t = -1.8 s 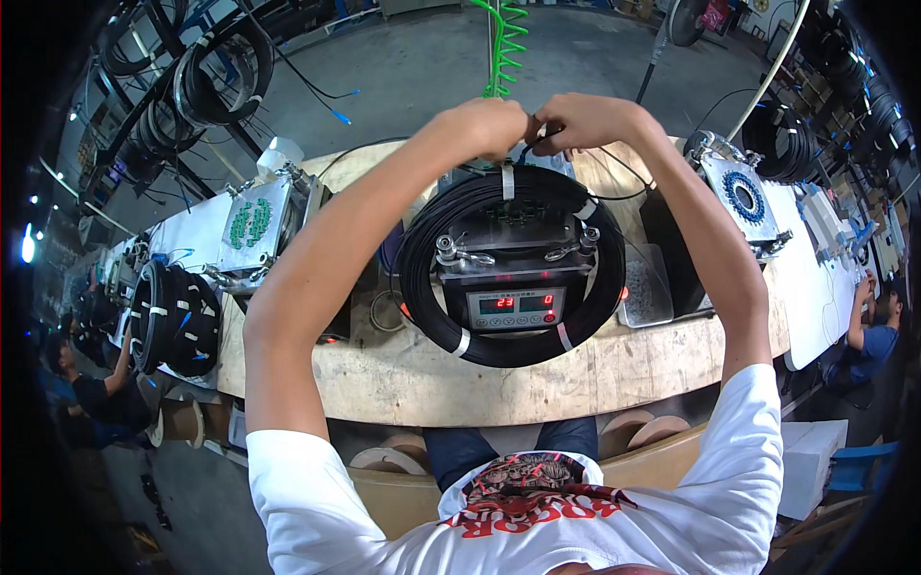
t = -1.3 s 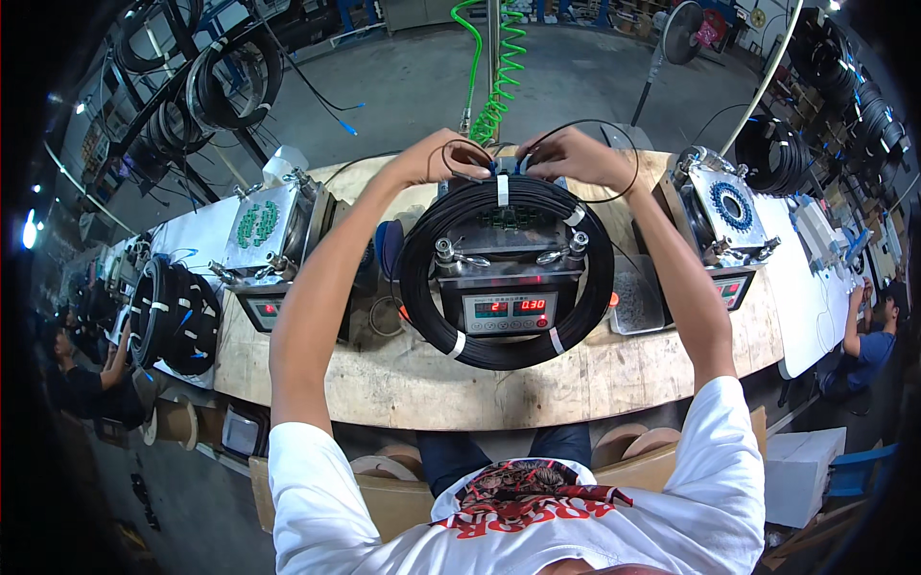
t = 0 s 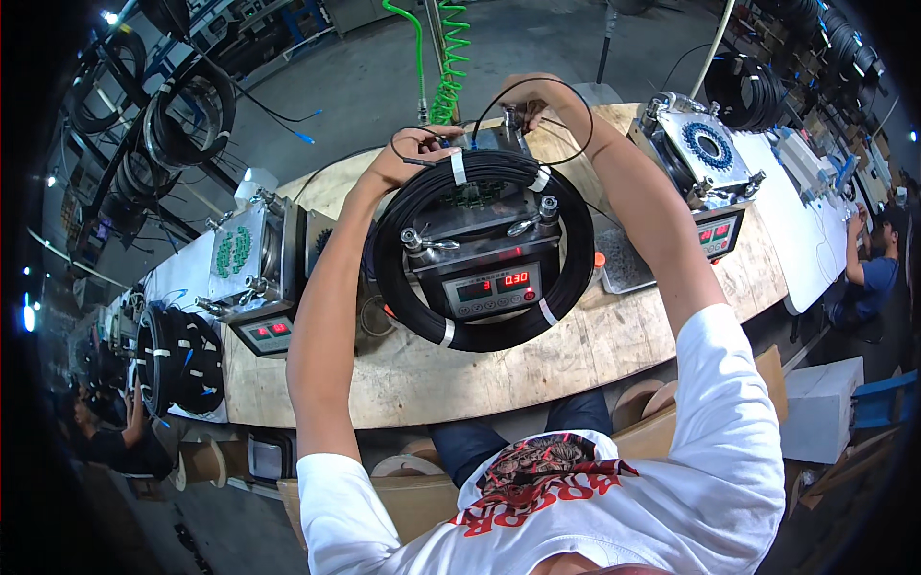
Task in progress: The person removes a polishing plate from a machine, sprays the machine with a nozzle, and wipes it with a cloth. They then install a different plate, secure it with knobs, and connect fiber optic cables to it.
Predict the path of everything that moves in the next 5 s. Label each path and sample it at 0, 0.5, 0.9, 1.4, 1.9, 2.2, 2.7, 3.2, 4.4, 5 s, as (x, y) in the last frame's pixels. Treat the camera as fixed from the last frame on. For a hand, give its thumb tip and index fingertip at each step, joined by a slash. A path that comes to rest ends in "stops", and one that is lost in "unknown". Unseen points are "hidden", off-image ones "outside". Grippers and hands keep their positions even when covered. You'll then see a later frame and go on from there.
left hand: (454, 153)/(461, 135) (452, 153)/(457, 137) (450, 153)/(456, 144) (453, 152)/(458, 144) (411, 120)/(420, 108) (434, 127)/(427, 133) (386, 127)/(393, 136) (381, 123)/(385, 128) (437, 267)/(416, 265) (404, 261)/(394, 259)
right hand: (489, 109)/(512, 123) (515, 100)/(514, 96) (499, 101)/(507, 97) (509, 99)/(509, 102) (563, 163)/(561, 162) (563, 174)/(562, 166) (555, 183)/(555, 167) (547, 216)/(546, 185) (543, 234)/(527, 211) (544, 237)/(529, 211)

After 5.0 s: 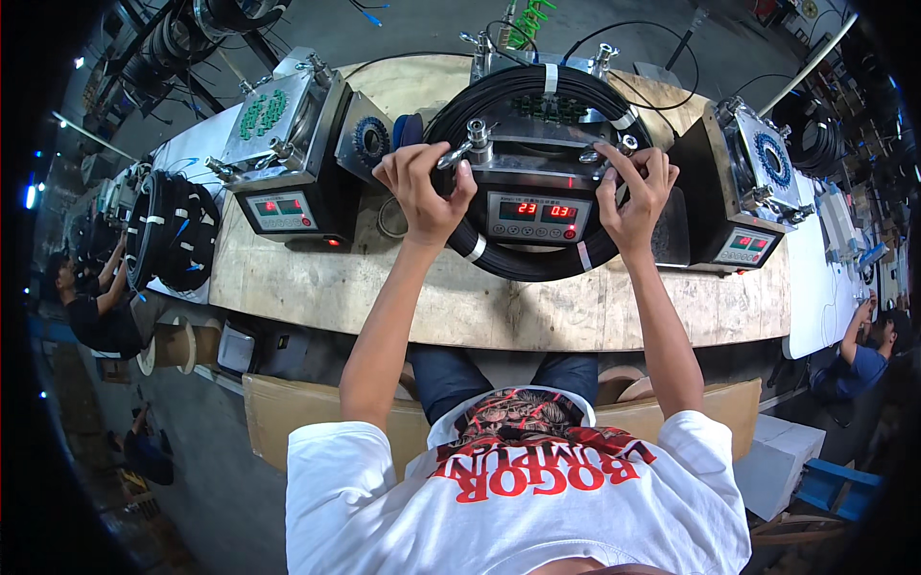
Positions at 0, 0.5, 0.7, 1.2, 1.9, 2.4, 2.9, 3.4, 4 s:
right hand: (608, 180)/(603, 148) (596, 185)/(607, 159) (583, 182)/(605, 164) (633, 170)/(647, 169) (638, 174)/(650, 163) (638, 179)/(641, 172) (643, 172)/(646, 164) (566, 231)/(575, 185) (564, 228)/(569, 186)

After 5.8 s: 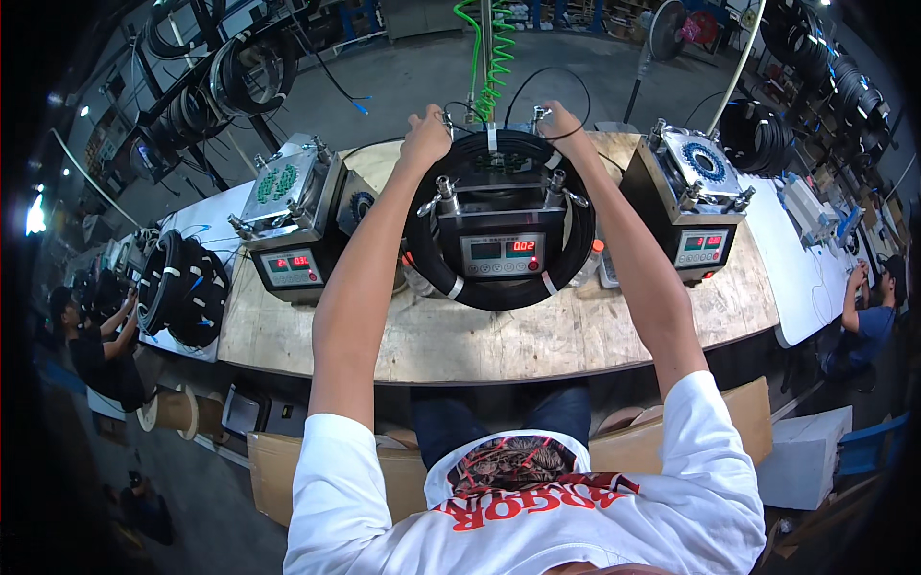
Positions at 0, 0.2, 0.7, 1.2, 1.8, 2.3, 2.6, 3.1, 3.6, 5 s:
left hand: (442, 122)/(435, 113) (440, 121)/(433, 112) (439, 121)/(441, 113) (437, 128)/(442, 113) (441, 133)/(448, 109) (446, 134)/(452, 116) (442, 127)/(450, 115) (441, 124)/(451, 113) (436, 124)/(449, 135) (440, 124)/(444, 119)
right hand: (538, 115)/(544, 110) (537, 104)/(541, 104) (534, 110)/(533, 96) (545, 125)/(530, 98) (533, 108)/(532, 99) (533, 117)/(539, 95) stops

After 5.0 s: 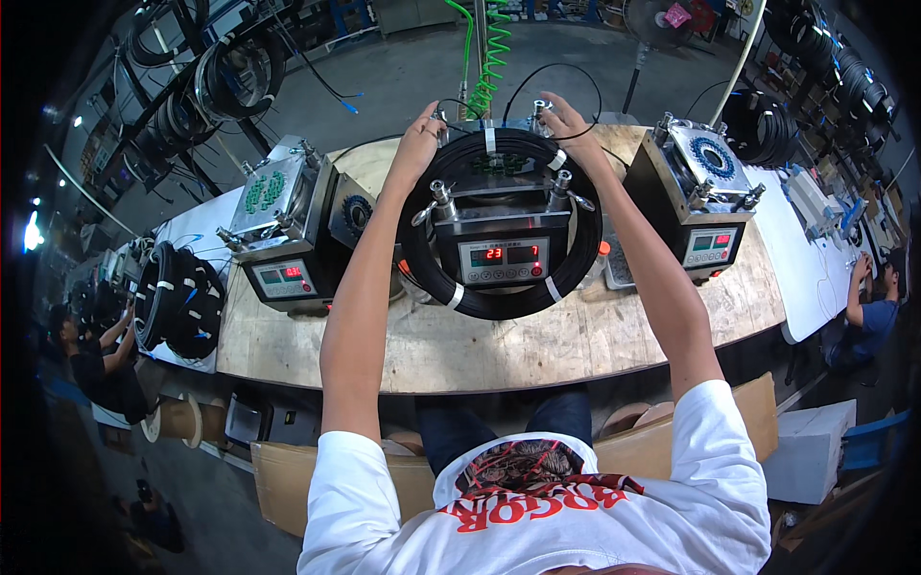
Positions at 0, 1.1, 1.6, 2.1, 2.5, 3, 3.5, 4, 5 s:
left hand: (437, 121)/(441, 115) (439, 123)/(441, 108) (425, 120)/(433, 108) (423, 114)/(427, 102) (418, 111)/(435, 102) (416, 113)/(433, 107) (419, 112)/(434, 107) (426, 111)/(437, 103) (431, 105)/(457, 122)
right hand: (542, 109)/(541, 95) (545, 101)/(541, 99) (549, 94)/(538, 94) (559, 90)/(545, 95) (571, 89)/(551, 94) (568, 90)/(545, 97) (563, 88)/(536, 109) (560, 92)/(533, 114) (554, 94)/(534, 127)

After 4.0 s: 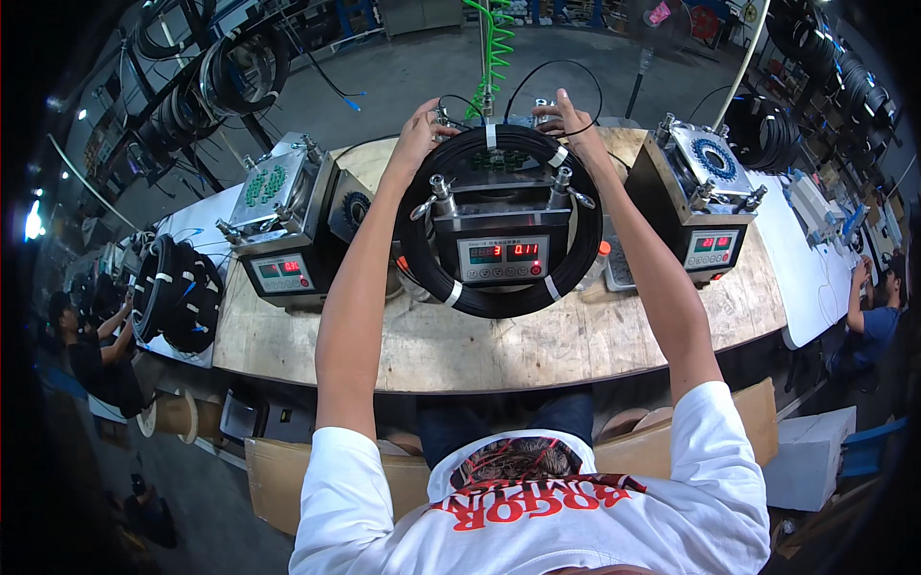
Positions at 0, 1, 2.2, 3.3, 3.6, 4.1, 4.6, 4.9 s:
left hand: (427, 109)/(439, 102) (432, 102)/(458, 120) (437, 100)/(461, 117) (430, 100)/(450, 115) (435, 101)/(456, 115) stops

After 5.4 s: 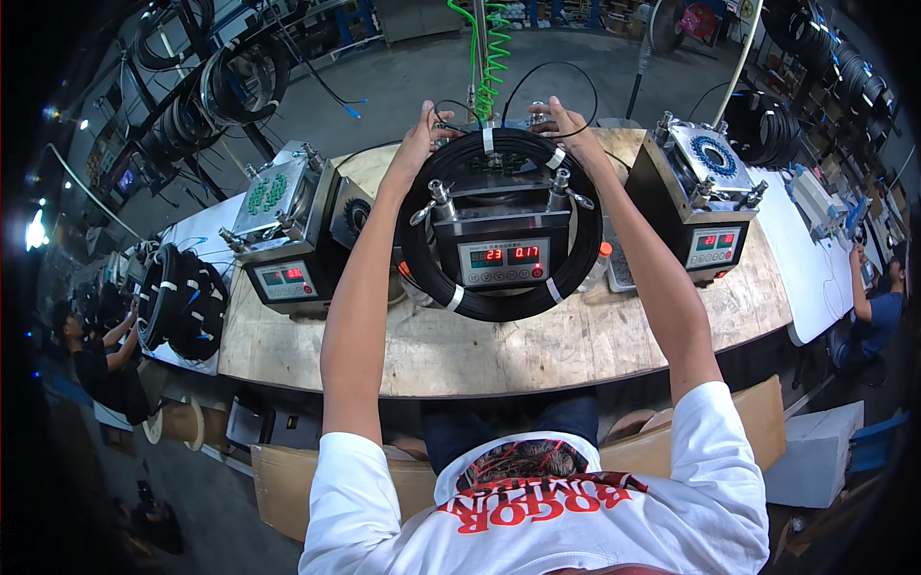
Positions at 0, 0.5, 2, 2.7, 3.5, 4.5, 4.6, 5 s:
left hand: (427, 100)/(453, 117) (430, 102)/(451, 114) (431, 105)/(449, 113) (431, 104)/(448, 111) (441, 109)/(444, 107) stops
right hand: (552, 95)/(529, 111) (554, 96)/(530, 112) (552, 96)/(532, 108) (557, 96)/(538, 106) (552, 97)/(534, 109) (553, 96)/(534, 108) (556, 95)/(539, 101) (553, 95)/(550, 92)

